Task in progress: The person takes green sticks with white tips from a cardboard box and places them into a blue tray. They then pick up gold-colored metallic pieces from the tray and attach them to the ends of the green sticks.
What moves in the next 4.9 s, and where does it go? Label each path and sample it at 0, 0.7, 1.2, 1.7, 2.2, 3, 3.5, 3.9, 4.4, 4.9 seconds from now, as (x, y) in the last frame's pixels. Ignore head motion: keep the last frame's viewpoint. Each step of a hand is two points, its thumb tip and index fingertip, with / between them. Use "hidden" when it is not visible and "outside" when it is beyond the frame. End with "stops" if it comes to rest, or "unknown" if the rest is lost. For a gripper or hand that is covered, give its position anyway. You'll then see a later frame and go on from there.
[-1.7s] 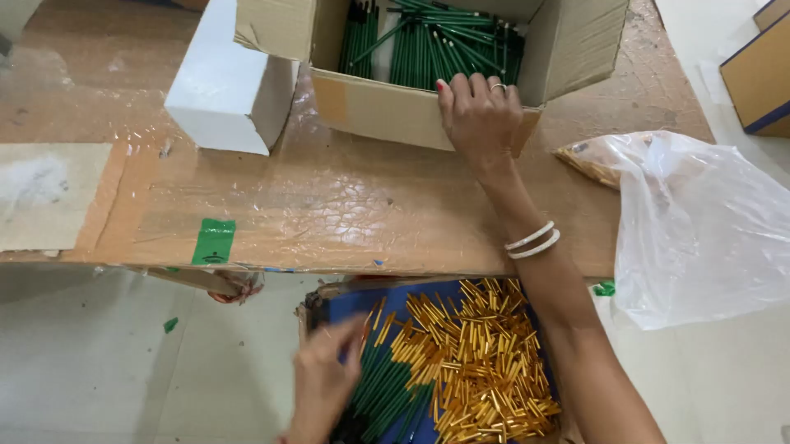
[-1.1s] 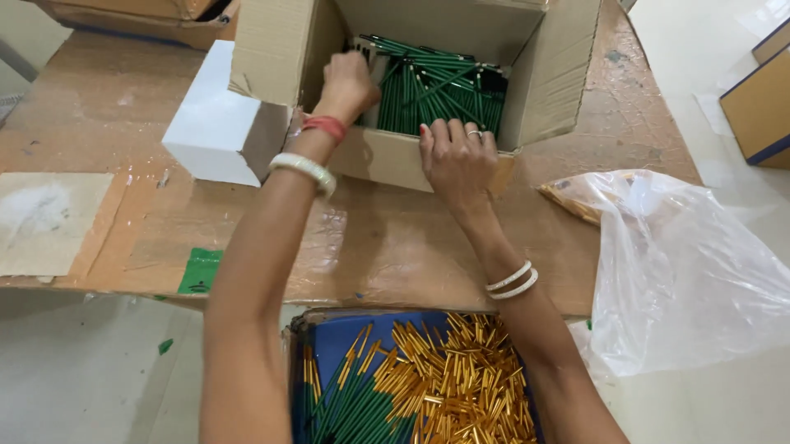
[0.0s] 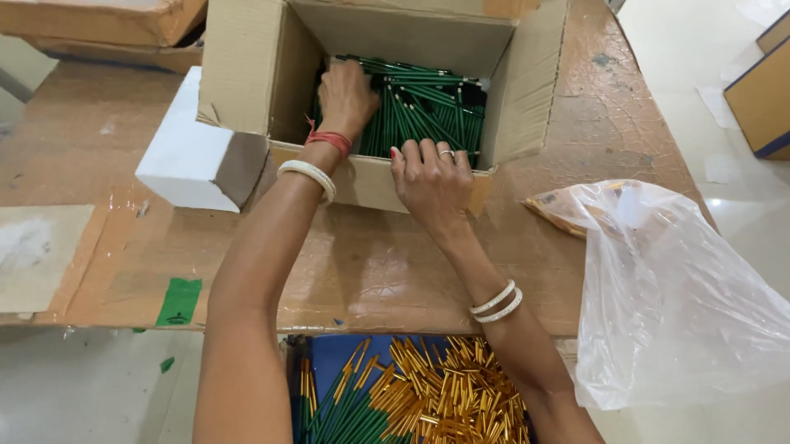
open brown cardboard box: (385, 101) (387, 104) (399, 100) (393, 138) (417, 122) (388, 113) (388, 107) (381, 110) (388, 111) (391, 114)
thin white sheet: (369, 84) (350, 100) (281, 208) (217, 308) (157, 402) hidden hidden hidden hidden hidden
left hand: (370, 87)/(358, 80) (344, 51)/(336, 55) unknown
right hand: (395, 147)/(414, 162) (396, 148)/(414, 163) (401, 147)/(421, 163) (411, 155)/(425, 165) (432, 150)/(438, 162) (377, 186)/(414, 185) (376, 180)/(413, 179) stops

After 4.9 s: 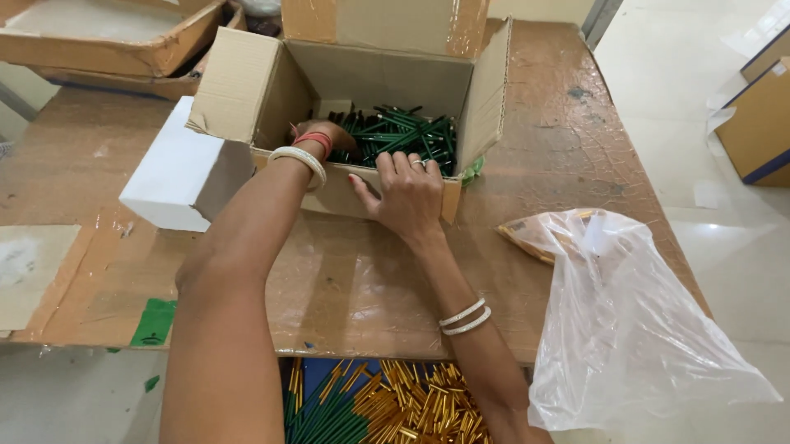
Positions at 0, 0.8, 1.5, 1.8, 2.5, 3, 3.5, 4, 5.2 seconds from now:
open brown cardboard box: (364, 117) (373, 103) (366, 109) (354, 116) (367, 106) (364, 98) (358, 106) (358, 111) (364, 111)
bundle of green sticks: hidden hidden hidden hidden hidden hidden hidden (369, 139) (370, 95)
left hand: (354, 149)/(331, 146) (388, 139)/(376, 141) (377, 134)/(361, 135) (361, 138)/(351, 143) (362, 146)/(376, 147) (365, 162)/(356, 159) (370, 154)/(360, 139) (373, 152)/(362, 142) (382, 110)/(370, 106)
right hand: (354, 177)/(387, 175) (361, 168)/(391, 162) (358, 167)/(391, 164) (353, 170)/(386, 166) (364, 161)/(397, 156) (359, 152)/(392, 149) (358, 162)/(391, 160) (361, 166)/(391, 165) (365, 156)/(394, 159)

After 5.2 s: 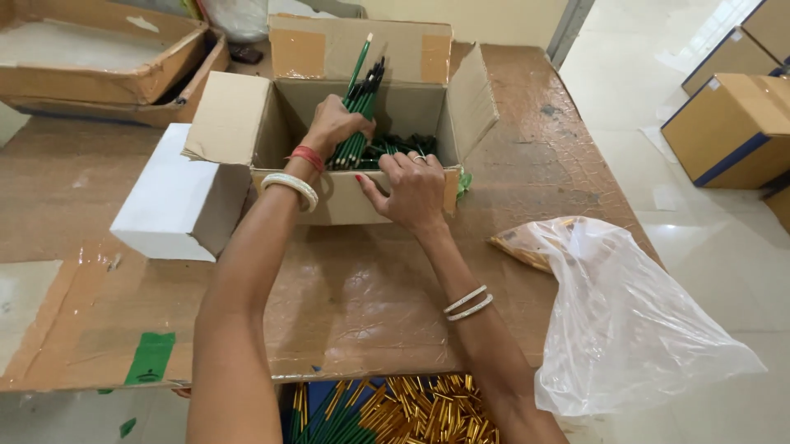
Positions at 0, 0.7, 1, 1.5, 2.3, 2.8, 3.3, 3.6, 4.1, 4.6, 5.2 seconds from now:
open brown cardboard box: (358, 133) (358, 147) (344, 199) (344, 199) (344, 199) (344, 199) hidden hidden hidden hidden hidden
bundle of green sticks: (358, 117) (337, 170) (332, 326) (364, 303) (379, 275) (362, 336) outside outside outside outside outside
left hand: (371, 130)/(359, 127) (361, 180)/(339, 158) (367, 305)/(366, 293) (372, 319)/(350, 313) (409, 304)/(392, 269) (390, 350)/(382, 326) outside outside outside outside outside
right hand: (362, 175)/(389, 176) (373, 189)/(392, 165) (353, 290)/(321, 277) (381, 298)/(381, 267) (375, 297)/(373, 271) (358, 384)/(367, 331) outside outside outside outside outside

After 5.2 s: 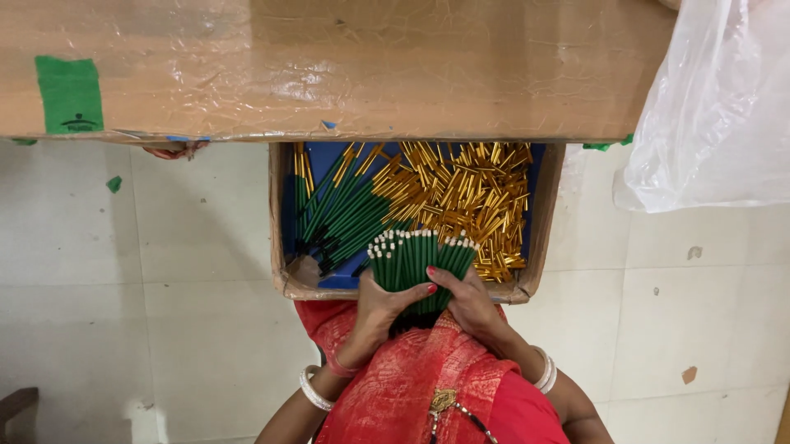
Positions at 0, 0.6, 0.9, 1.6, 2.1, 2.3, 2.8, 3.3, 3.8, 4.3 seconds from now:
bundle of green sticks: (420, 271) (414, 274) (389, 268) (391, 267) (402, 296) (408, 278) (429, 260) (437, 265) stops
left hand: (431, 286)/(423, 265) (422, 283)/(412, 257) (413, 277)/(405, 253) (419, 280)/(412, 263) (418, 284)/(415, 260) (424, 283)/(420, 263) (430, 292)/(415, 247) (414, 280)/(422, 260) (417, 280)/(412, 268) (414, 279)/(411, 272)
right hand: (434, 271)/(434, 254) (435, 268)/(431, 257) (446, 266)/(443, 259) (456, 292)/(449, 288) (497, 243)/(483, 245) (477, 238)/(465, 242) (411, 285)/(422, 254) (423, 278)/(422, 258) stops

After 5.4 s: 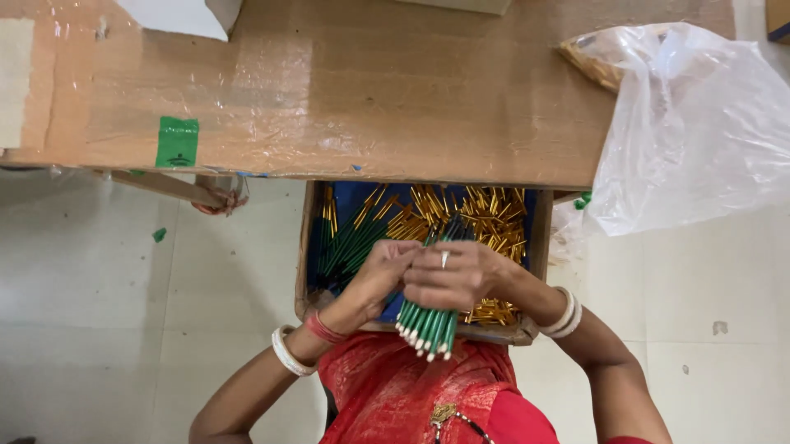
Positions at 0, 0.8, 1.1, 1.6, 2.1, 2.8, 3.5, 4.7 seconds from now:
bundle of green sticks: (437, 296) (481, 63) (483, 74) (476, 74) (452, 90) (466, 82) (480, 65) (463, 68)
single green stick: (413, 261) hidden hidden (403, 210) (420, 83) hidden hidden hidden
left hand: (420, 250)/(429, 261) (367, 178)/(374, 168) (394, 199)/(383, 201) (398, 217)/(392, 214) (419, 103)/(411, 83) (466, 86)/(469, 48) (486, 106)/(484, 45) (478, 112)/(467, 48)
right hand: (415, 290)/(410, 286) (421, 120)/(439, 79) (432, 117)/(447, 85) (421, 112)/(443, 81) (411, 129)/(424, 96) (494, 87)/(495, 61) (441, 65)/outside (430, 59)/(434, 21)

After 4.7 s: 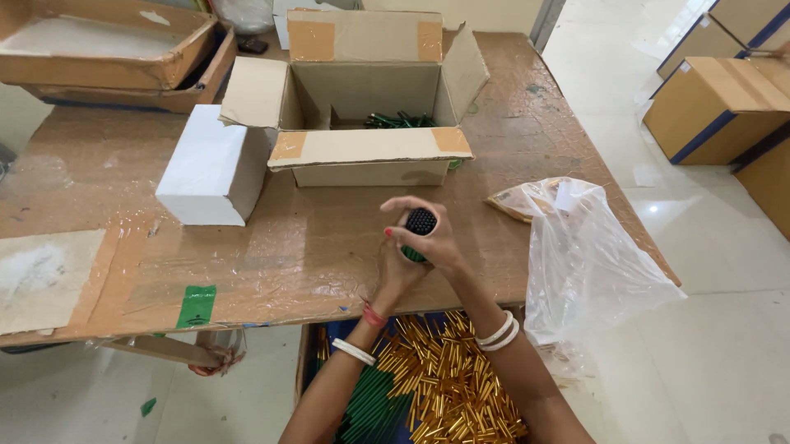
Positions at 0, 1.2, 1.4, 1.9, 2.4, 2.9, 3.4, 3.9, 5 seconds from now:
open brown cardboard box: (367, 113) (364, 124) (371, 98) (373, 91) stops
bundle of green sticks: (417, 234) (428, 240) (423, 238) (390, 216) (206, 143) (203, 182) (194, 166) (205, 188) (217, 92)
white cardboard box: (214, 165) (214, 165) (214, 165) (196, 179) (60, 192) (69, 178) (70, 180) (85, 179) (104, 170)
left hand: (438, 260)/(420, 222) (369, 181)/(372, 177) (374, 191)/(373, 178) (235, 206)/(153, 197) (106, 257)/(117, 244) (109, 244)/(119, 231) (106, 243)/(119, 233) (113, 243)/(117, 234) (147, 220)/(91, 234)
right hand: (391, 234)/(390, 213) (407, 228)/(417, 227) (406, 220)/(417, 220) (375, 193)/(386, 193) (179, 118)/(195, 111) (170, 168)/(182, 162) (161, 151)/(175, 144) (170, 177)/(184, 172) (196, 52)/(211, 49)

